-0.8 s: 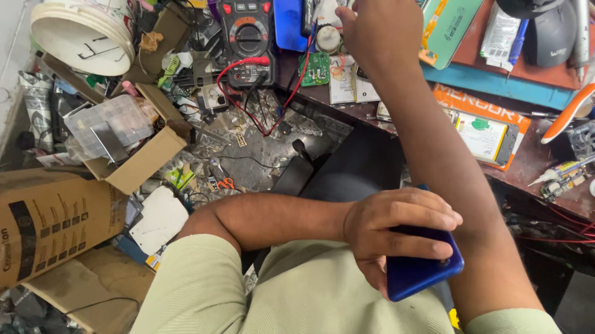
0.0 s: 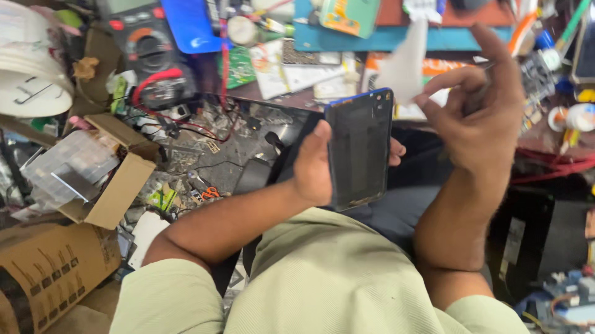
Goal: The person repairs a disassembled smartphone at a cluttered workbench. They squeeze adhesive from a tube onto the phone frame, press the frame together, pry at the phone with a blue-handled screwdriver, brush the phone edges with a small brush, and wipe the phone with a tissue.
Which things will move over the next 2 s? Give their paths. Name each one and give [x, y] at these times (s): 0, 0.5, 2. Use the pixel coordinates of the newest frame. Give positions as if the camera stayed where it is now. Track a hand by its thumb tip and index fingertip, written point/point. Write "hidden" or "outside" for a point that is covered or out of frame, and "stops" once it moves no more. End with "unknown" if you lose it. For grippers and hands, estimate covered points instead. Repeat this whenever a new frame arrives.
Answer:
white tissue: [403, 67] [393, 121] [381, 110]
metal tweezers: hidden [453, 147] [400, 135]
left hand: [317, 114]/[388, 128] [302, 107]/[386, 114] [314, 123]/[382, 125]
right hand: [418, 99]/[474, 35] [478, 124]/[452, 84] [408, 149]/[403, 131]

